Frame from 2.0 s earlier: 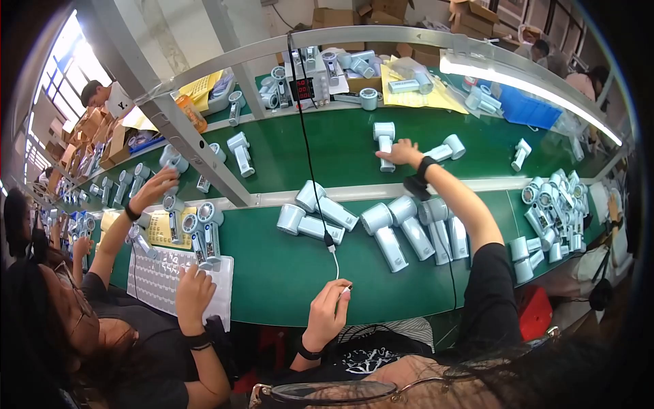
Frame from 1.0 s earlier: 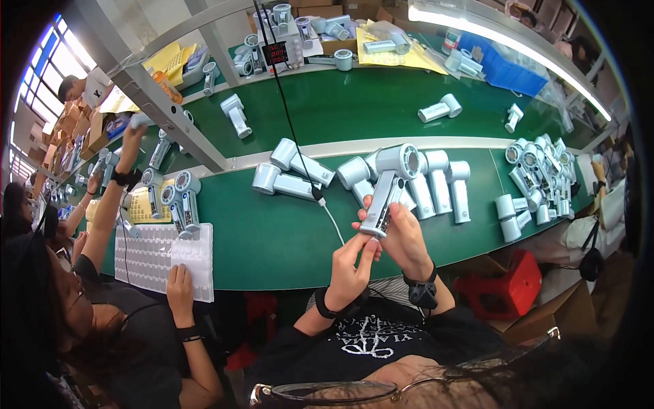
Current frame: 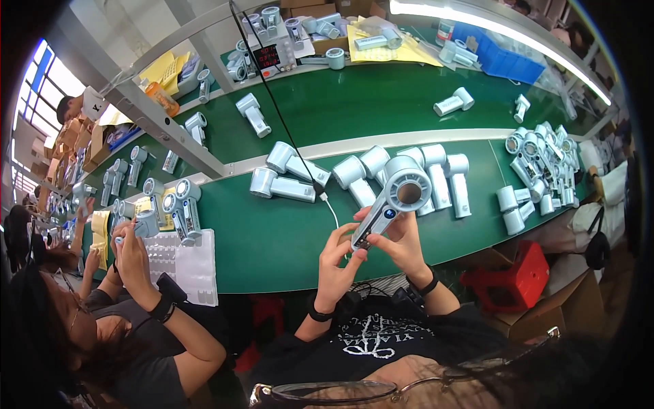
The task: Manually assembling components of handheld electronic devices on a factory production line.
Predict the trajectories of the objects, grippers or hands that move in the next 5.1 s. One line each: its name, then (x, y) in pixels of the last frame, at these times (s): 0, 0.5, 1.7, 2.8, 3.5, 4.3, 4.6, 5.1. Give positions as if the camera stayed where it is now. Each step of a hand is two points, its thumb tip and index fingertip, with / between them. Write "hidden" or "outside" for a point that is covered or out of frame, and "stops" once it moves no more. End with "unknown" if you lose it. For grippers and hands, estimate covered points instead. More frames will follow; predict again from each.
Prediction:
white charging cable: (334, 215) (328, 225) (305, 228) (302, 220) (307, 230) (333, 223) (334, 220) (341, 222)
light blue handheld fan: (392, 202) (387, 219) (490, 193) (476, 92) stops
light blue handheld fan: (252, 113) (252, 113) (252, 113) (252, 113) (351, 131) (369, 184) (382, 183) (395, 202)
left hand: (364, 248)/(362, 250) (353, 263)/(352, 276) (288, 256)/(296, 255) (311, 245)/(311, 250) (342, 246)/(350, 246) (369, 238)/(368, 239) (360, 237)/(363, 244) (356, 256)/(365, 261)
right hand: (370, 235)/(383, 194) (405, 240)/(420, 165) (514, 209)/(543, 161) (330, 107)/(341, 95) (377, 157)/(364, 148) (386, 196)/(362, 189) (377, 208)/(371, 190) (397, 231)/(388, 186)

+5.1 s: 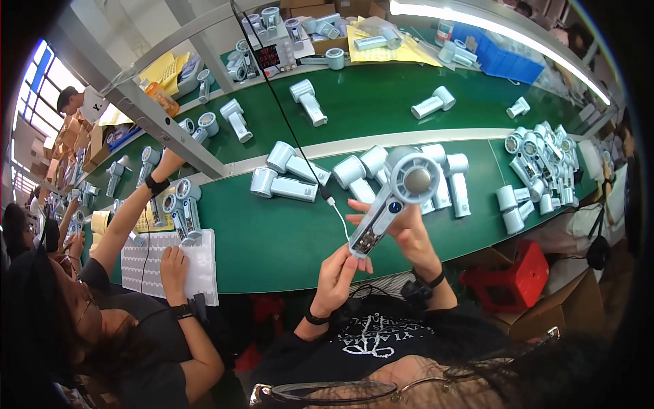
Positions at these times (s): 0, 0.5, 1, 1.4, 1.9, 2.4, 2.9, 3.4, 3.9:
white charging cable: (341, 221) (323, 229) (319, 227) (304, 231) (305, 223) (306, 224) (305, 225) (304, 226) (291, 241)
light blue handheld fan: (395, 200) (389, 236) (388, 238) (509, 210) (394, 108) (371, 101) (368, 78) (310, 94) (331, 245)
light blue handheld fan: (235, 120) (235, 120) (235, 120) (235, 120) (235, 120) (235, 120) (235, 120) (300, 89) (309, 218)
left hand: (356, 255)/(365, 260) (326, 262)/(339, 275) (331, 256)/(333, 272) (284, 251)/(293, 266) (306, 240)/(304, 250) (315, 245)/(309, 256) unknown
right hand: (397, 230)/(387, 185) (410, 259)/(417, 193) (397, 262)/(426, 204) (544, 226)/(562, 165) (410, 121)/(427, 80) (336, 95)/(342, 69) (368, 96)/(383, 80) (323, 117)/(331, 95) (360, 249)/(361, 221)

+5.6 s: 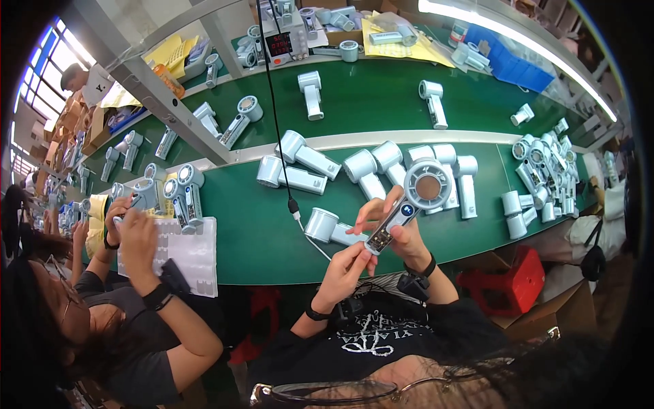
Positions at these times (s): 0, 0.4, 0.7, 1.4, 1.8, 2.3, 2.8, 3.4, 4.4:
white charging cable: (310, 239) (311, 239) (309, 236) (301, 214) (302, 210) (301, 210) (300, 211) (300, 221) (301, 233)
light blue handheld fan: (408, 206) (400, 209) (398, 215) (545, 238) (529, 245) (440, 119) (423, 110) (505, 111) (505, 111)
light blue handheld fan: (311, 94) (311, 94) (311, 94) (311, 94) (311, 94) (311, 94) (311, 94) (355, 89) (366, 188)
left hand: (368, 252)/(374, 260) (367, 259)/(371, 266) (360, 261)/(363, 273) (298, 251)/(309, 263) (302, 239)/(306, 251) (300, 239)/(304, 244) (298, 236)/(302, 245) (323, 245)/(331, 247) (356, 241)/(360, 244)
right hand: (394, 227)/(384, 206) (395, 246)/(372, 209) (433, 227)/(420, 150) (571, 227)/(557, 157) (553, 247)/(561, 163) (444, 116)/(467, 78) (404, 93)/(417, 83) (369, 126)/(367, 103) (376, 205)/(366, 167)

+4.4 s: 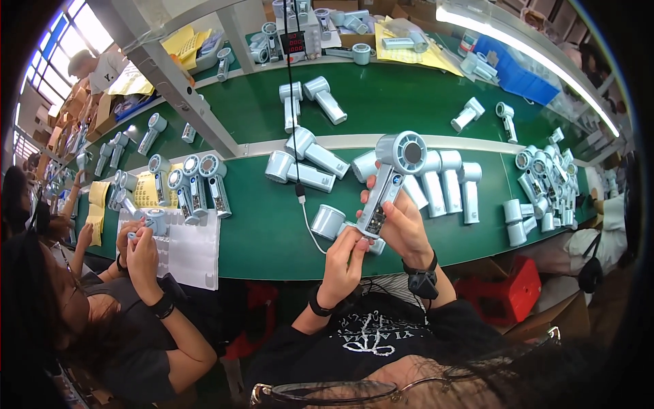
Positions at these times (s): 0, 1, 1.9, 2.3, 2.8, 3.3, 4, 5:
white charging cable: (310, 228) (308, 225) (310, 248) (311, 209) (311, 212) (312, 215) (313, 226) (311, 208)
light blue handheld fan: (390, 180) (379, 182) (292, 170) (334, 177) (328, 191) (363, 198) (372, 199) (566, 257)
pair of light blue handheld fans: (309, 101) (309, 101) (356, 99) (362, 96) (480, 153) (410, 232) (413, 235) (419, 234)
left hand: (364, 239)/(367, 242) (351, 235)/(356, 243) (292, 231)/(306, 235) (311, 236)/(326, 242) (299, 247)/(314, 253) (321, 249)/(337, 256) (331, 249)/(341, 260) (332, 252)/(332, 261)
right hand: (386, 203)/(377, 167) (365, 212)/(374, 168) (337, 116)/(362, 102) (345, 114)/(368, 104) (470, 186)/(479, 164) (422, 260)/(423, 238) (414, 255)/(426, 235) (568, 246)/(584, 203)

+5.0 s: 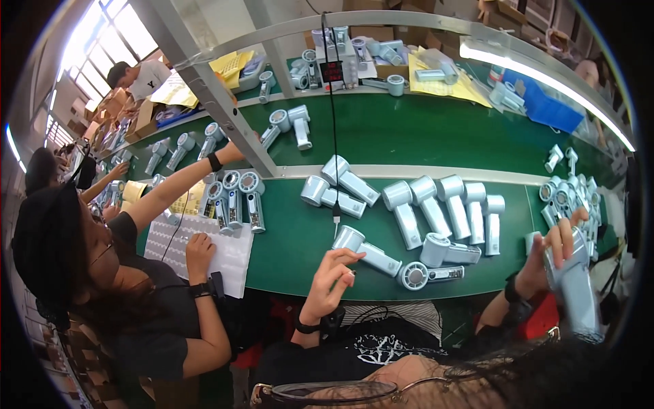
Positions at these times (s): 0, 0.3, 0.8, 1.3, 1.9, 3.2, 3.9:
white charging cable: (335, 233) (329, 241) (330, 235) (325, 240) (321, 243) (342, 266) (336, 268)
light blue handheld fan: (574, 281) (534, 234) (437, 140) stops
light blue handheld fan: (299, 125) (299, 125) (299, 125) (299, 125) (339, 96) (446, 231) (436, 238)
left hand: (352, 274)/(351, 283) (357, 269)/(356, 272) (328, 266)/(329, 271) (320, 272)/(322, 278) (317, 277)/(319, 283) (401, 273)/(406, 286) (395, 285)/(396, 286)
right hand: (574, 269)/(590, 226) (564, 271)/(577, 201) (442, 129)/(456, 125) (349, 108)/(348, 102) (362, 113)/(362, 98) (429, 244)/(433, 227) (427, 264)/(408, 231)

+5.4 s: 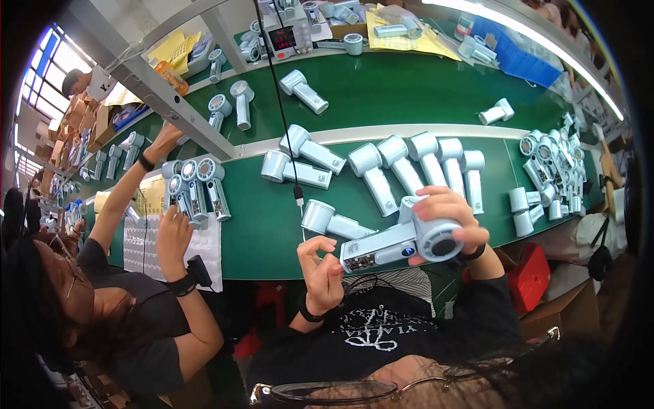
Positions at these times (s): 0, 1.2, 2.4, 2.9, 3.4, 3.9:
white charging cable: (302, 222) (302, 207) (313, 239) (310, 236) stops
light blue handheld fan: (407, 241) (419, 102) (450, 109) stops
light blue handheld fan: (302, 91) (302, 91) (396, 168) (381, 175) (390, 175) (391, 179)
left hand: (338, 261)/(337, 265) (310, 236)/(318, 241) (377, 244)/(383, 244) (372, 237)/(374, 241) (365, 238)/(369, 244) (365, 235)/(369, 245)
right hand: (410, 260)/(452, 223) (410, 84)/(424, 77) (402, 202)/(376, 167) (384, 202)/(364, 178) (368, 216)/(371, 186) (370, 215)/(371, 188)

